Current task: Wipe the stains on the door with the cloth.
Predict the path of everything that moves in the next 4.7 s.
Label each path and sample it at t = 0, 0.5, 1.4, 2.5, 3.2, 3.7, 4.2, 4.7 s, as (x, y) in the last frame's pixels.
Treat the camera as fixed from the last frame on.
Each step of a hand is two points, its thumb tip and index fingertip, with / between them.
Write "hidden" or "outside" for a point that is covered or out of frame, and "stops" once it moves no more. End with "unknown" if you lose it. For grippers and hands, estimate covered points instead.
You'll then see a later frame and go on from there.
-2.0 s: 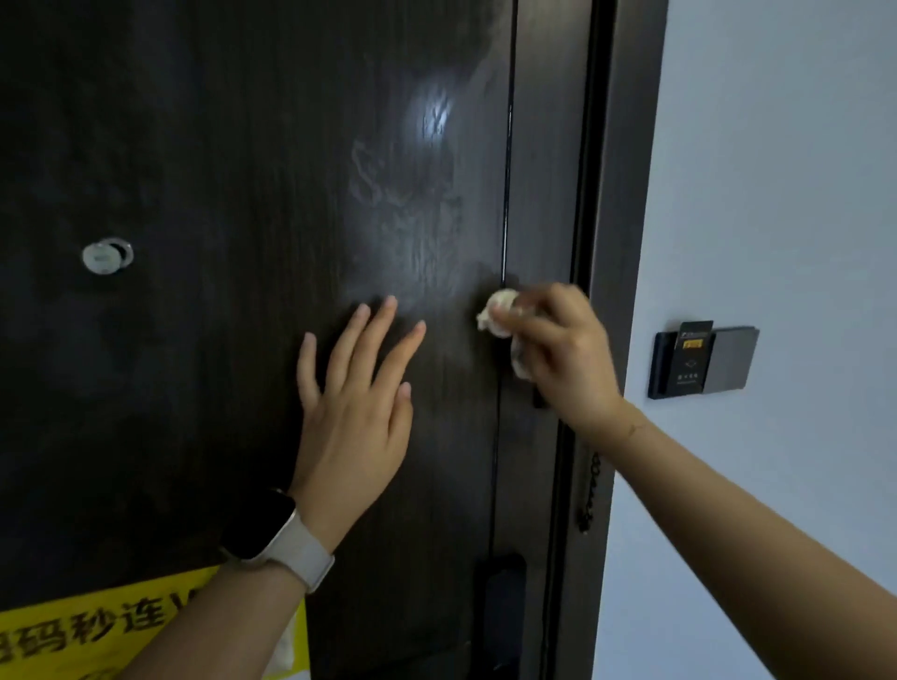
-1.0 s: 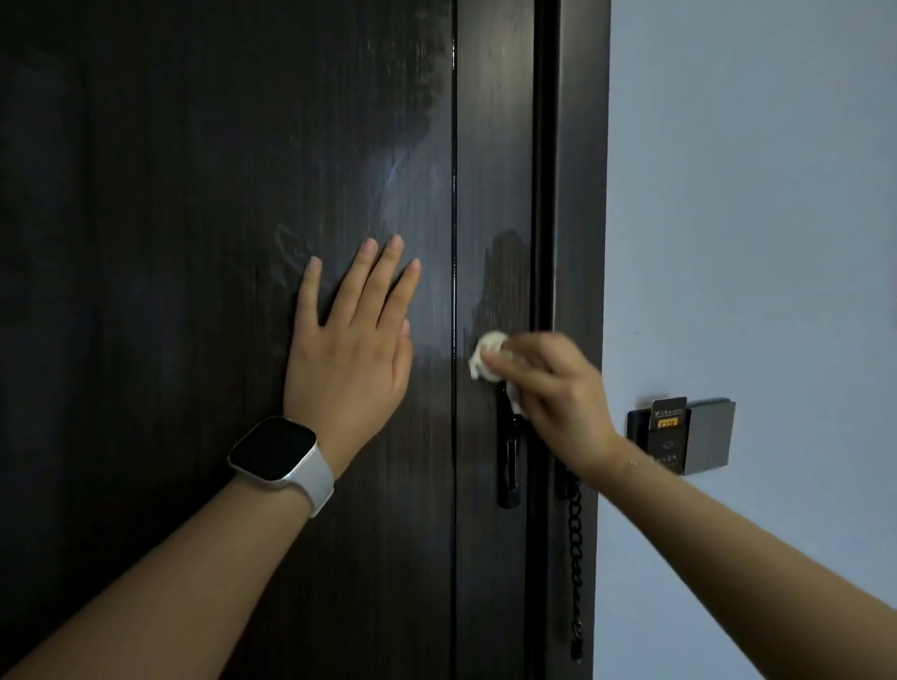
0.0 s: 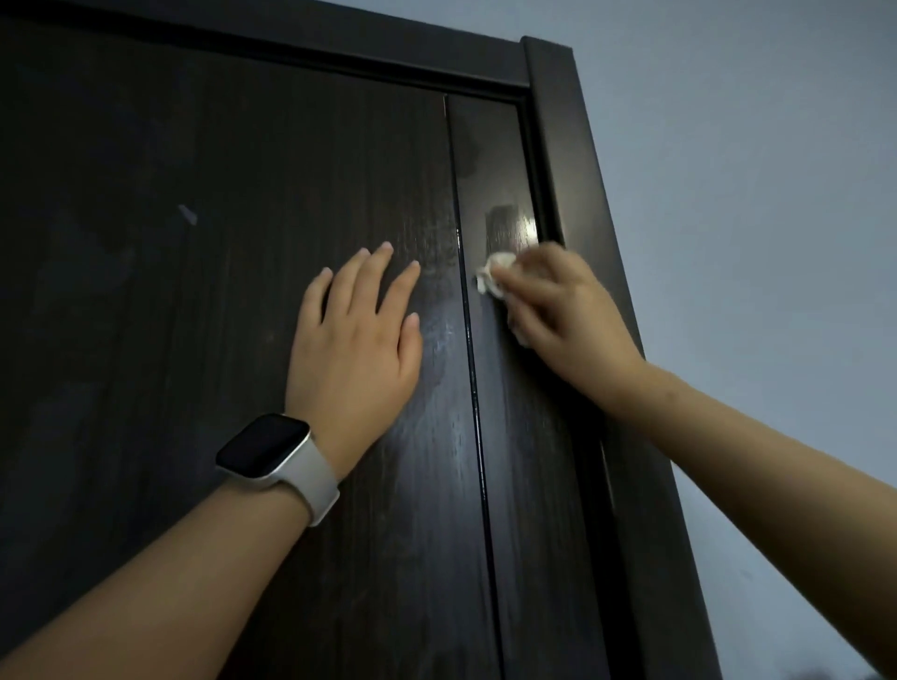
white patterned cloth: (498, 276) (491, 138) (458, 151) (480, 344) (477, 546) (455, 313) (433, 437) outside
left hand: (406, 314)/(401, 264) (409, 315)/(405, 268) (406, 318)/(401, 270) (405, 321)/(402, 269) (354, 381)/(361, 321) (357, 383)/(355, 318) (351, 383)/(355, 318) (349, 386)/(356, 324)
right hand: (513, 298)/(494, 270) (505, 145)/(494, 136) (482, 162)/(454, 144) (516, 363)/(474, 336) (521, 569)/(471, 527) (489, 328)/(449, 301) (464, 448)/(424, 433) outside/(422, 672)

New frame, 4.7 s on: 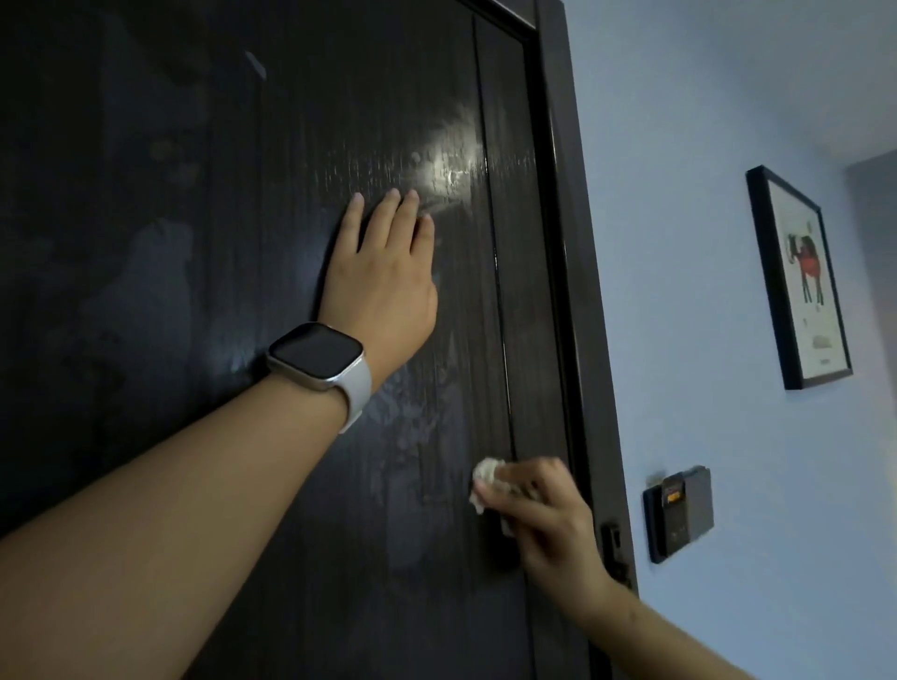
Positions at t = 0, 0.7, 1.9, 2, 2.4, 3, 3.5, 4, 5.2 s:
white patterned cloth: (489, 484) (452, 537) outside outside hidden hidden hidden hidden hidden
left hand: (428, 263)/(413, 214) (369, 395)/(361, 320) outside outside unknown
right hand: (511, 497)/(477, 470) (482, 546)/(439, 521) outside outside outside unknown

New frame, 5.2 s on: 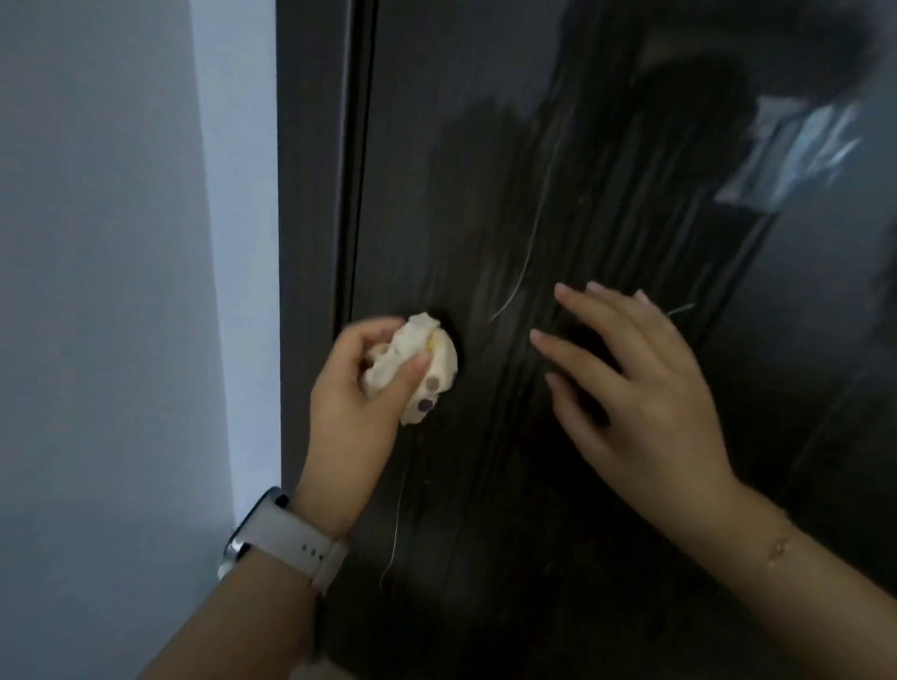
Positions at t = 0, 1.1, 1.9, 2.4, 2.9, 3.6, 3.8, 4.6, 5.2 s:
white patterned cloth: (418, 366) (563, 68) (524, 214) (538, 168) (529, 223) (489, 327) (481, 352) (493, 352) (478, 363)
left hand: (424, 357)/(403, 324) (565, 74)/(566, 62) (522, 219)/(526, 221) (536, 173)/(542, 167) (538, 209)/(533, 212) (492, 284)/(481, 299) (489, 328)/(468, 320) (498, 309)/(487, 323) (481, 317)/(473, 335)
right hand: (562, 378)/(545, 334) (704, 199)/(707, 93) (704, 198)/(707, 91) (701, 199)/(707, 90) (704, 198)/(708, 90) (706, 192)/(708, 87) (706, 192)/(708, 87) (705, 194)/(716, 86) (701, 199)/(711, 88)

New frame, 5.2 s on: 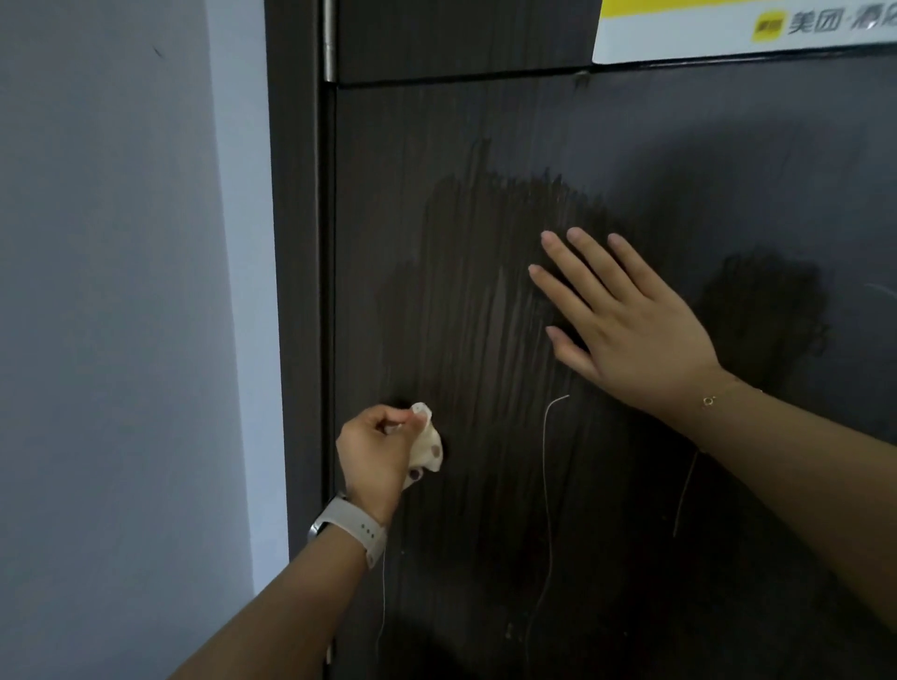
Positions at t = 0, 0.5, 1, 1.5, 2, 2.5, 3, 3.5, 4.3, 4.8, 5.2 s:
white patterned cloth: (422, 443) (439, 421) (454, 387) (448, 437) (399, 229) (415, 147) (560, 147) (600, 124) outside outside outside
left hand: (423, 407)/(418, 421) (436, 384)/(431, 402) (454, 356)/(448, 370) (455, 408)/(447, 420) (404, 204)/(394, 211) (419, 111)/(414, 122) (569, 102)/(559, 118) (613, 77)/(603, 91) outside outside outside
right hand: (551, 322)/(544, 249) (549, 321)/(543, 249) (551, 322)/(545, 250) (552, 321)/(546, 250) (538, 208)/(529, 148) (570, 143)/(559, 80) (879, 46)/outside (882, 62)/outside outside outside outside

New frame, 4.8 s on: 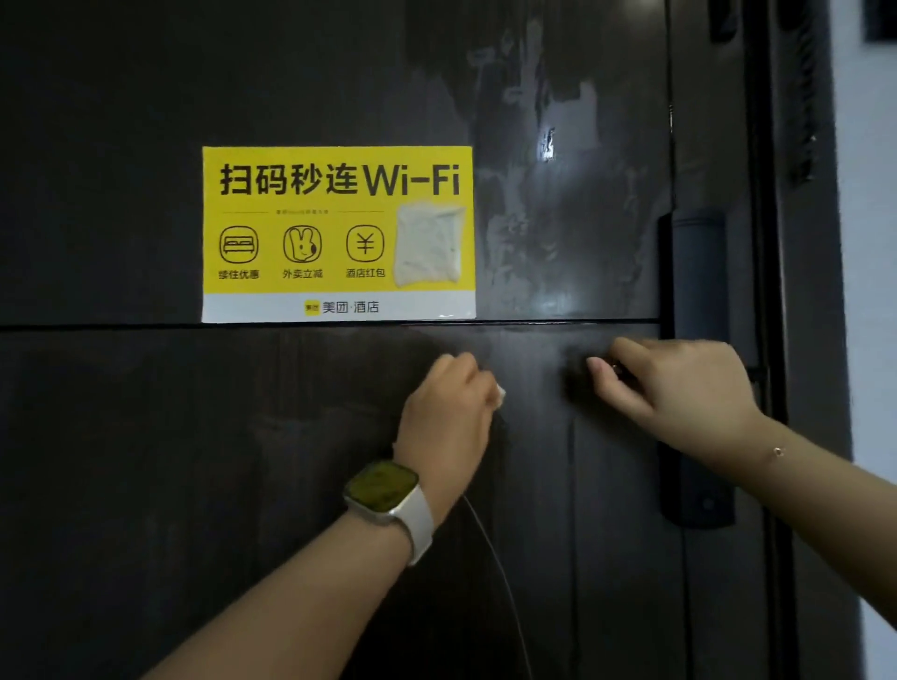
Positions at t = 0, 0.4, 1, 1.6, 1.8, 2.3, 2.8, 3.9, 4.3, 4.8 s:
white patterned cloth: (498, 397) (458, 367) (503, 363) (552, 402) (559, 361) (576, 358) (624, 370) (643, 584) (608, 589) outside
left hand: (489, 396)/(481, 411) (469, 346)/(454, 357) (493, 379)/(504, 356) (559, 405)/(557, 396) (575, 353)/(566, 345) (587, 358)/(576, 344) (634, 372)/(630, 350) (654, 609)/(654, 563) (582, 578)/(576, 546) outside/(435, 664)
right hand: (595, 355)/(628, 379) (601, 368)/(640, 382) (690, 386)/(666, 351) (685, 386)/(677, 350) (688, 390)/(676, 349) (703, 400)/(679, 350) (715, 401)/(682, 352) (714, 648)/(690, 623) (605, 590)/(624, 551) outside

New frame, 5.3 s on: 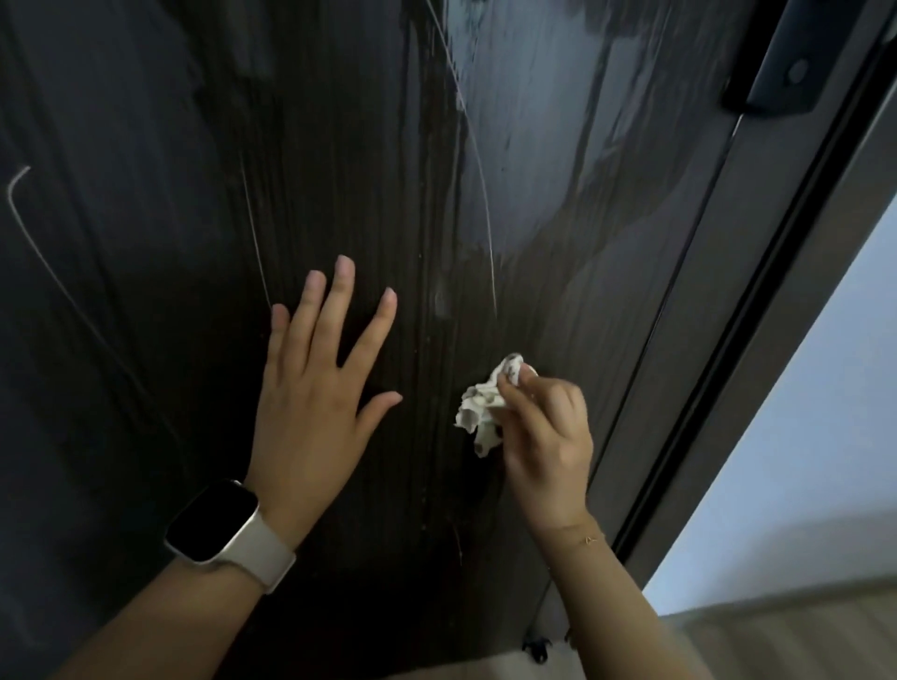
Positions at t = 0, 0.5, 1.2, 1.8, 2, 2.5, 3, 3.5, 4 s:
white patterned cloth: (488, 404) (475, 359) (470, 214) (473, 213) (505, 335) (513, 259) (506, 244) (484, 197) (417, 14)
left hand: (389, 389)/(375, 287) (390, 359)/(378, 258) (354, 303)/(210, 154) (354, 306)/(211, 158) (353, 308)/(214, 159) (343, 308)/(213, 160) (342, 310)/(218, 158) (342, 311)/(215, 159) (341, 312)/(210, 161)
right hand: (518, 403)/(514, 371) (500, 356)/(496, 326) (505, 193)/(488, 153) (492, 218)/(477, 178) (510, 329)/(496, 293) (534, 251)/(508, 207) (525, 226)/(499, 204) (500, 184)/(468, 140) outside

